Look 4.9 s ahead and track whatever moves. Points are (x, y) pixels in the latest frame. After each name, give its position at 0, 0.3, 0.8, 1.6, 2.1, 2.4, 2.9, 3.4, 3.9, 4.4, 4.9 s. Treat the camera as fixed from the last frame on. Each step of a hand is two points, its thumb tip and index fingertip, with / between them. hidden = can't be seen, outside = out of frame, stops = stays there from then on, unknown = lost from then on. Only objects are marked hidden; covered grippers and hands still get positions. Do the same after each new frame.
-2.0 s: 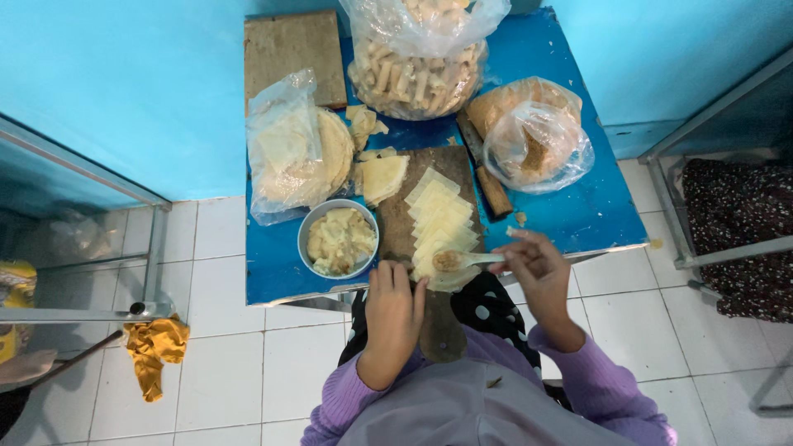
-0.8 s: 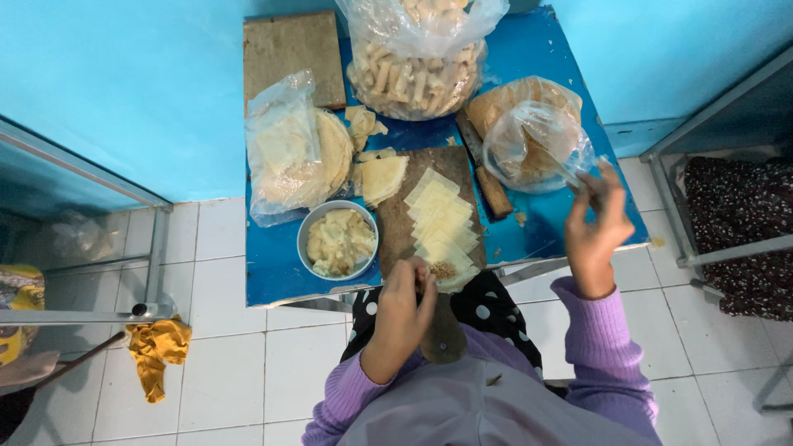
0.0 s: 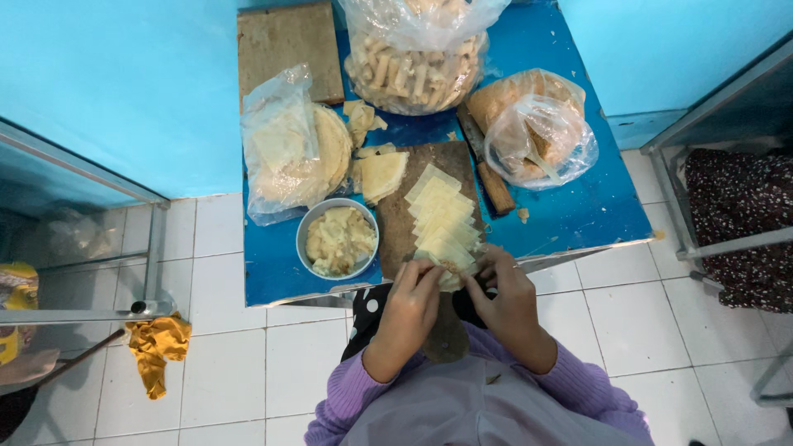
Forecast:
thin square spring roll wrapper: (451, 275) (453, 274) (449, 268) (449, 273) (448, 268) (445, 265) (444, 257) (440, 253) (437, 240) (456, 253) hidden
left hand: (434, 289)/(441, 267) (436, 288)/(443, 267) (438, 285)/(440, 262) (439, 295)/(443, 276) (436, 281)/(442, 266) (437, 285)/(442, 269) (432, 266)/(435, 261) (432, 260)/(433, 254) (430, 253)/(431, 239) (450, 262)/(430, 221) (453, 264)/(428, 222)
right hand: (465, 277)/(483, 255) (472, 269)/(483, 243) (453, 283)/(464, 262) (461, 281)/(468, 263) (459, 274)/(461, 255) (457, 278)/(455, 260) (456, 263)/(447, 239) (451, 258)/(445, 236) (446, 250)/(440, 226) (468, 251)/(473, 208) (532, 170)/(514, 143)

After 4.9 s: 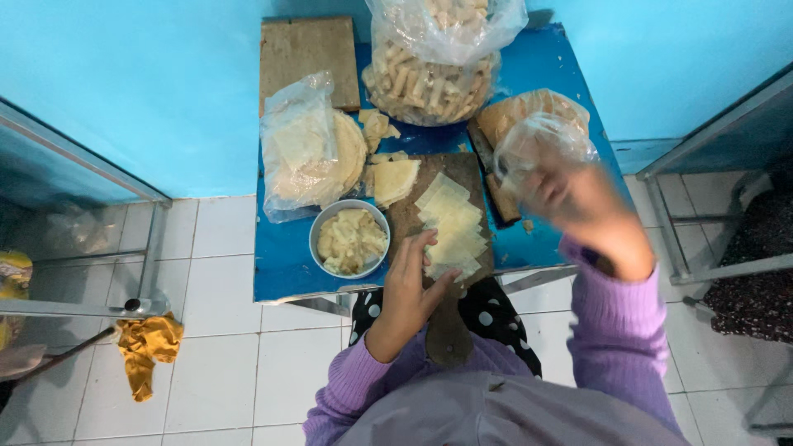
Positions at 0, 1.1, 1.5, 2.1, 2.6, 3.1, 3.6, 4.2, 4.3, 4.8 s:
small pale plastic spoon: hidden (546, 171) (548, 170) (562, 196) (463, 261) (496, 245) hidden hidden hidden hidden
left hand: (456, 272)/(435, 230) (432, 262)/(423, 264) (434, 265)/(425, 254) (432, 271)/(423, 250) (426, 268)/(419, 250) (422, 264)/(419, 249) (431, 275)/(434, 263) stops
right hand: (536, 184)/(521, 158) (558, 180)/(567, 176) (557, 178)/(570, 171) (601, 204)/(625, 195) (496, 275)/(513, 264) (535, 270)/(543, 276) (494, 249)/(514, 222) (461, 271)/(474, 235) (458, 267)/(472, 240) (449, 287)/(460, 254)

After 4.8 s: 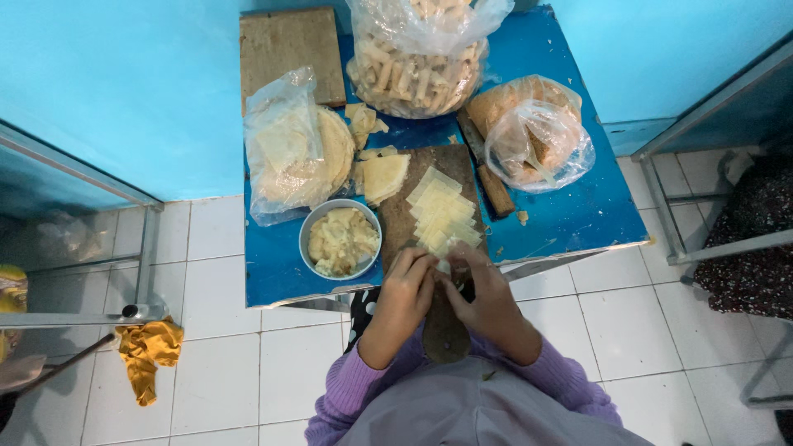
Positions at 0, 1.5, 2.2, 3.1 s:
thin square spring roll wrapper: (445, 264) (438, 253) (437, 245) (445, 241)
left hand: (430, 272)/(435, 257) (429, 260)/(431, 254) (430, 247)/(429, 244) (442, 247)/(429, 214)
right hand: (445, 281)/(455, 248) (447, 257)/(445, 229) (447, 254)/(444, 230) (453, 242)/(448, 206)

